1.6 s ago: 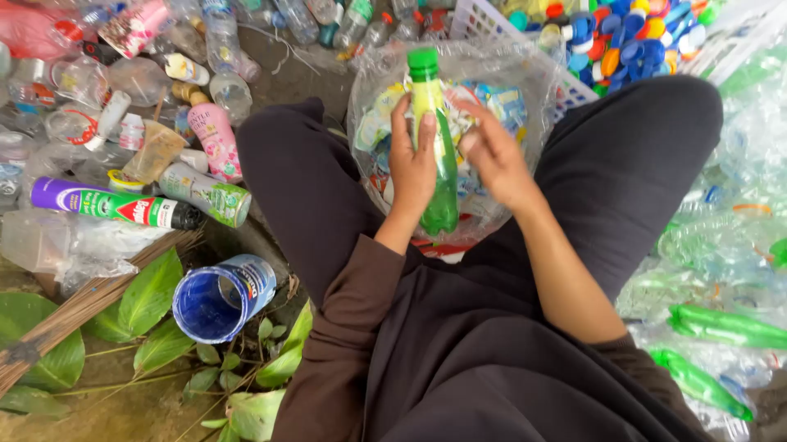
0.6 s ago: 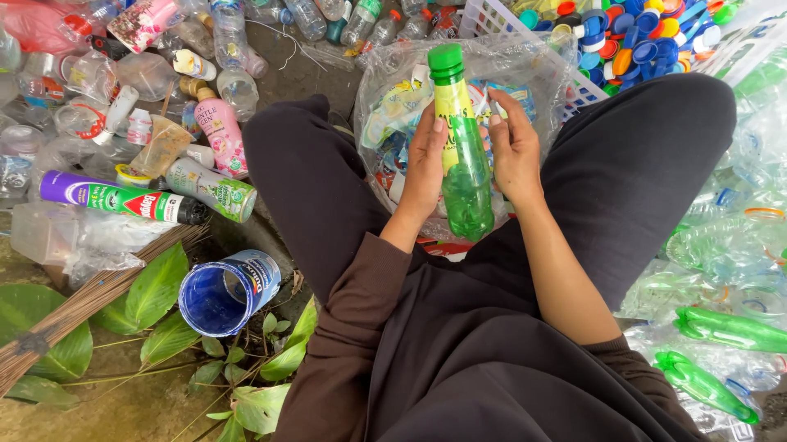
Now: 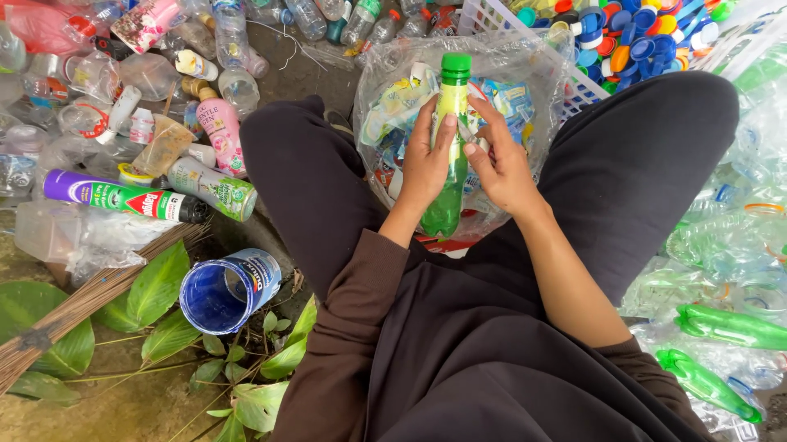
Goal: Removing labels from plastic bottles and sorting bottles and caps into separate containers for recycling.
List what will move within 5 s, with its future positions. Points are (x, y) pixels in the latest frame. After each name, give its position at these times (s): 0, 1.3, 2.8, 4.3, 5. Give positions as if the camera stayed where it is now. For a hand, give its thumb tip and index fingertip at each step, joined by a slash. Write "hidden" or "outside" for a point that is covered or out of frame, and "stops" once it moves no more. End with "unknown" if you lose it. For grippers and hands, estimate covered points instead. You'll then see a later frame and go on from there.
right hand: (471, 144)/(474, 99) (487, 111)/(479, 85) (467, 136)/(469, 94) (469, 125)/(461, 97) (470, 128)/(464, 94)

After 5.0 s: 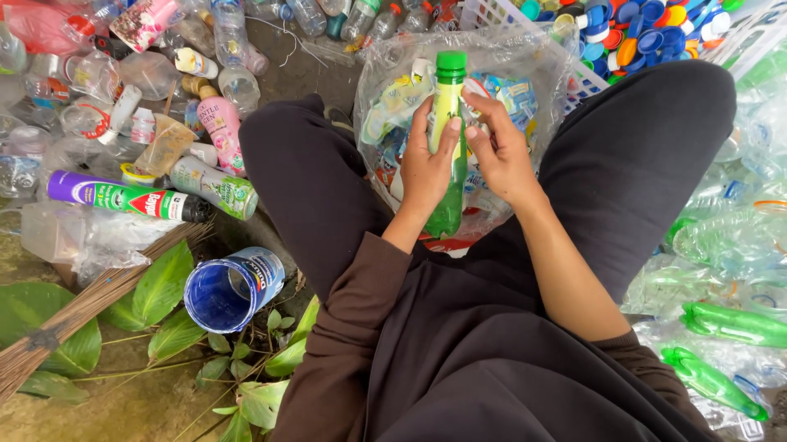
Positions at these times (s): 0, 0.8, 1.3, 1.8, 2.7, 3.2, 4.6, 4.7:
green plastic bottle with green cap: (449, 145) (444, 146) (451, 143) (441, 144) (451, 147) (445, 147) (453, 163) (445, 161)
left hand: (459, 116)/(438, 88) (452, 130)/(428, 101) (467, 135)/(439, 100) (417, 122)/(442, 94) (469, 124)/(447, 82) (454, 131)/(433, 94) (450, 130)/(453, 102) (447, 126)/(453, 98)
right hand: (470, 127)/(464, 93) (470, 139)/(464, 90) (482, 123)/(476, 91) (495, 109)/(490, 86) (475, 124)/(467, 91) (481, 130)/(482, 83) (483, 120)/(473, 92) (476, 117)/(467, 93)

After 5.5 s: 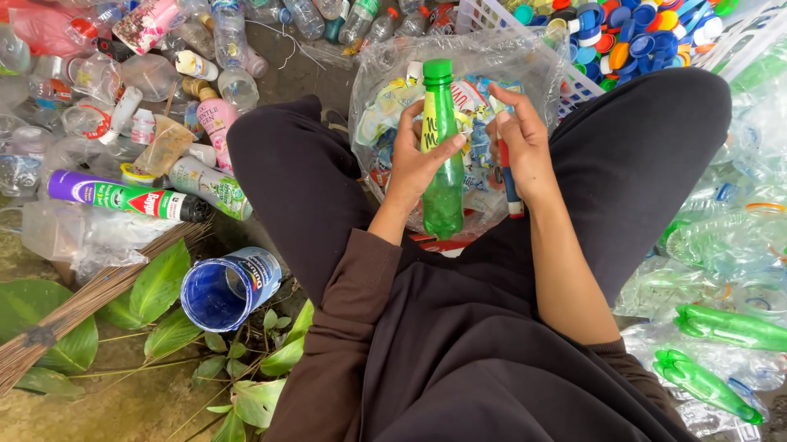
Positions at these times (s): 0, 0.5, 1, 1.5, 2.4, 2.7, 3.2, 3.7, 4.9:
green plastic bottle with green cap: (441, 151) (440, 150) (448, 150) (447, 150) (439, 149) (448, 145) (429, 143) (423, 146) (424, 147)
red and blue utility knife: (508, 172) (512, 170) (496, 182) (483, 168) (504, 185) (494, 190) (504, 179) (477, 173) (481, 180)
left hand: (465, 142)/(429, 101) (444, 128)/(434, 111) (442, 129)/(437, 97) (467, 128)/(437, 101) (438, 126)/(434, 101) (461, 132)/(445, 104) (446, 129)/(418, 97) (397, 116)/(388, 96) (407, 117)/(405, 97)
right hand: (506, 115)/(495, 85) (523, 109)/(513, 88) (481, 136)/(467, 108) (482, 129)/(472, 105) (494, 130)/(478, 101) (487, 134)/(470, 108) (516, 112)/(510, 99) (464, 172)/(460, 131) (453, 176)/(445, 149)

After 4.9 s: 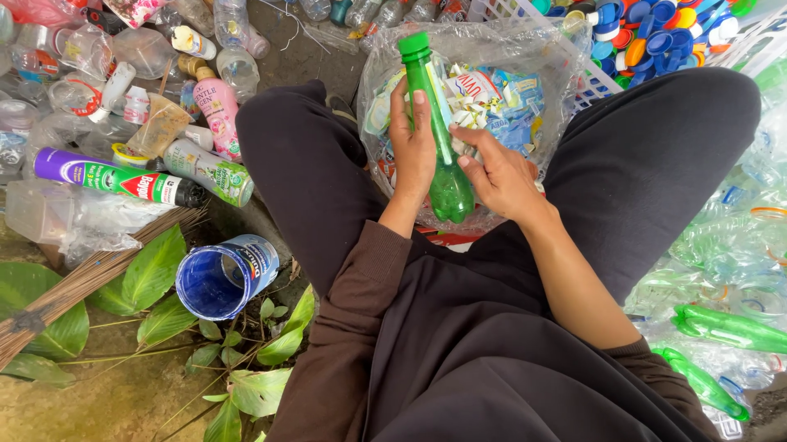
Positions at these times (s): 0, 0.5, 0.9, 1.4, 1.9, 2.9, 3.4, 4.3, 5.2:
red and blue utility knife: (494, 166) (503, 172) (501, 169) (499, 166) (503, 171) (510, 178) (505, 167) (506, 167) hidden
left hand: (420, 97)/(418, 76) (430, 102)/(418, 82) (427, 102)/(415, 78) (432, 101)/(408, 78) (437, 102)/(410, 71) (429, 95)/(419, 69) (446, 98)/(423, 62) (444, 98)/(425, 67) (448, 105)/(424, 77)
right hand: (466, 162)/(458, 133) (471, 170)/(461, 126) (477, 147)/(470, 123) (469, 165)/(461, 125) (480, 141)/(472, 112) (490, 143)/(485, 119) (469, 155)/(473, 119) (469, 156)/(463, 123) (467, 159)/(458, 126)

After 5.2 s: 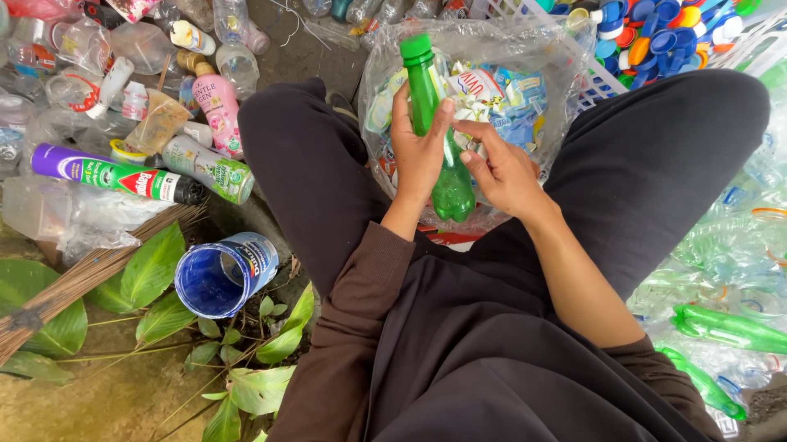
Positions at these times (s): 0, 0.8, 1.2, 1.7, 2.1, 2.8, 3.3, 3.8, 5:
green plastic bottle with green cap: (437, 129) (438, 138) (441, 135) (442, 134) (432, 138) (459, 120) (463, 133) (459, 119) (446, 125)
red and blue utility knife: hidden (522, 185) (505, 172) hidden hidden hidden (531, 169) hidden (545, 155)
left hand: (449, 106)/(424, 78) (416, 105)/(423, 84) (441, 106)/(429, 84) (444, 108)/(426, 84) (420, 104)/(409, 84) (481, 126)/(446, 94) (451, 134)/(473, 101) (468, 113)/(447, 75) (466, 134)/(432, 89)
right hand: (468, 159)/(459, 127) (515, 109)/(506, 89) (471, 166)/(463, 125) (471, 155)/(463, 129) (495, 132)/(482, 99) (490, 126)/(480, 101) (534, 98)/(538, 76) (485, 137)/(482, 100) (551, 86)/(559, 53)

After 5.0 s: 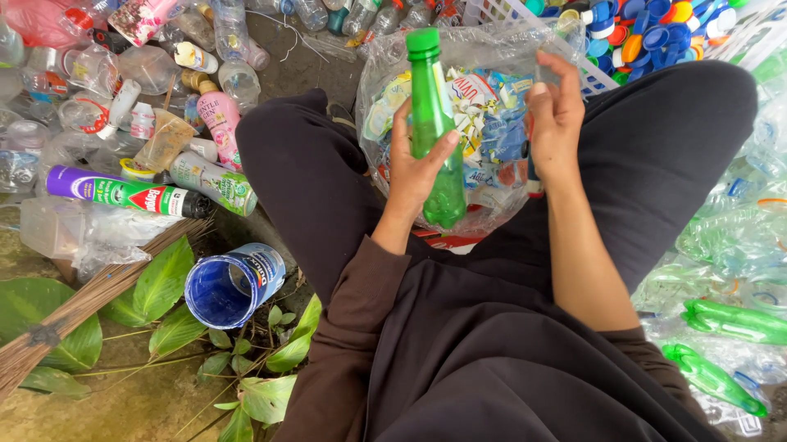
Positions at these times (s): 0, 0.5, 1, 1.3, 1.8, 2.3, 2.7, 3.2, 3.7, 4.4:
green plastic bottle with green cap: (435, 130) (444, 123) (445, 136) (446, 126) (450, 128) (446, 133) (451, 128) (461, 144) (457, 136) (444, 135)
red and blue utility knife: (534, 157) (523, 161) (514, 165) hidden hidden hidden hidden (509, 165) (518, 177) (512, 168)
left hand: (456, 139)/(420, 95) (471, 138)/(429, 96) (431, 141)/(453, 112) (444, 114)/(434, 83) (457, 117)/(433, 83) (451, 121)/(430, 88) (472, 134)/(433, 92) (449, 149)/(465, 106) (450, 134)/(449, 96) (447, 126)/(428, 90)
right hand: (537, 89)/(543, 57) (473, 139)/(468, 115) (507, 99)/(505, 78) (483, 137)/(480, 94) (475, 130)/(464, 102) (475, 137)/(471, 97) (484, 125)/(476, 104) (528, 98)/(523, 81) (503, 134)/(487, 100) (495, 119)/(489, 99)

